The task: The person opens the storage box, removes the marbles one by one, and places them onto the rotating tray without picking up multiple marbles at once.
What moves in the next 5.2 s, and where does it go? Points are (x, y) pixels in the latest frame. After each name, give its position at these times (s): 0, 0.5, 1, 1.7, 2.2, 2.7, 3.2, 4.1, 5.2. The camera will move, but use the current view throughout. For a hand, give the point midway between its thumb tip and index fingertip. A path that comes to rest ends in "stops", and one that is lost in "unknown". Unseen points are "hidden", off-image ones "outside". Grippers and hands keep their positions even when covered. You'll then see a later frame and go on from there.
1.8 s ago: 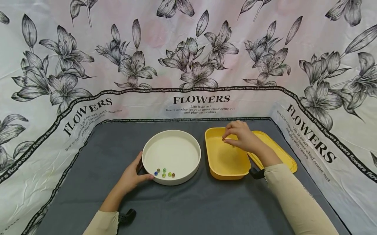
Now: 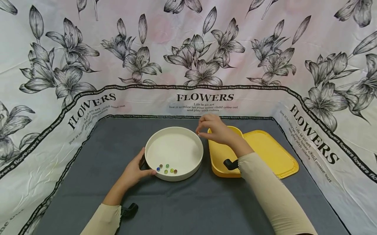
red-brown glass marble: (198, 134) (187, 131) (179, 132) (166, 169) stops
right hand: (200, 134) (190, 132) (182, 133) (180, 135) (196, 130) (215, 129) (230, 137) (238, 147) (238, 149)

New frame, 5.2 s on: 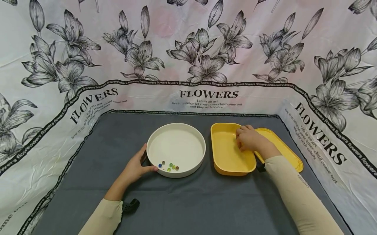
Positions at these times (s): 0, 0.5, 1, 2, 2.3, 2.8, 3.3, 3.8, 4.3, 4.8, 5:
gray glass marble: (239, 142) (238, 144) (233, 139) (210, 141) (204, 140) (193, 139) (182, 138) (178, 138) (176, 166) stops
right hand: (242, 149) (240, 144) (235, 140) (212, 141) (206, 141) (196, 140) (184, 138) (181, 138) (180, 142) (192, 138) (201, 137)

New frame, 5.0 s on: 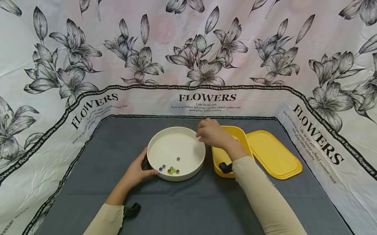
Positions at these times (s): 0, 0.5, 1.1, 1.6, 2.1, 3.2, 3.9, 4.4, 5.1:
brownish glass marble: (239, 149) (239, 149) (239, 149) (239, 149) (239, 148) (238, 146) (239, 145) (230, 143) (216, 142)
right hand: (200, 139) (224, 140) (240, 146) (240, 146) (240, 148) (239, 147) (239, 145) (231, 143) (218, 141)

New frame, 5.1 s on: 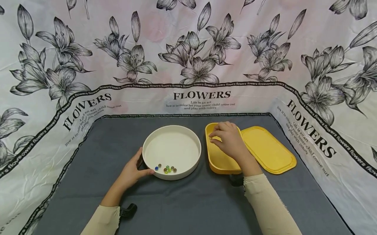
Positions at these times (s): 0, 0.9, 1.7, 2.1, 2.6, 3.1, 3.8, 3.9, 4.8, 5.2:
brownish glass marble: (211, 140) (198, 140) (173, 139) (164, 141) (163, 145) (166, 163) stops
right hand: (213, 139) (201, 141) (183, 138) (176, 139) (175, 144) (178, 145) (212, 133) (216, 132) (233, 136) (233, 135)

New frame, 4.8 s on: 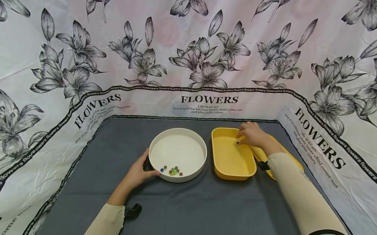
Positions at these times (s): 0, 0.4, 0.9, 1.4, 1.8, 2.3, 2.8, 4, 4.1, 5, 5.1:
blue glass marble: (238, 142) (238, 142) (238, 142) (237, 143) (238, 139) (238, 135) (239, 137) (227, 139) (225, 140) (212, 141) (211, 141)
right hand: (240, 141) (239, 140) (238, 142) (240, 144) (240, 140) (239, 137) (240, 138) (229, 141) (227, 141) (214, 140) (213, 141)

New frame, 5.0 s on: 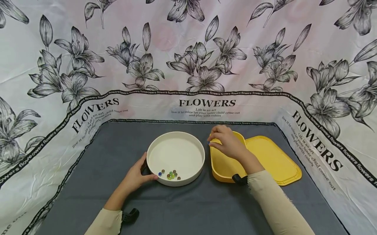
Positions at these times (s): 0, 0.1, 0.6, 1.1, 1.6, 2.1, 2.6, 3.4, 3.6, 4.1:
blue glass marble: (210, 144) (209, 144) (200, 143) (191, 140) (182, 137) (178, 136) (174, 139) (175, 148) stops
right hand: (211, 143) (210, 143) (202, 143) (194, 140) (184, 138) (181, 136) (177, 139) (178, 136) (178, 133) (187, 137)

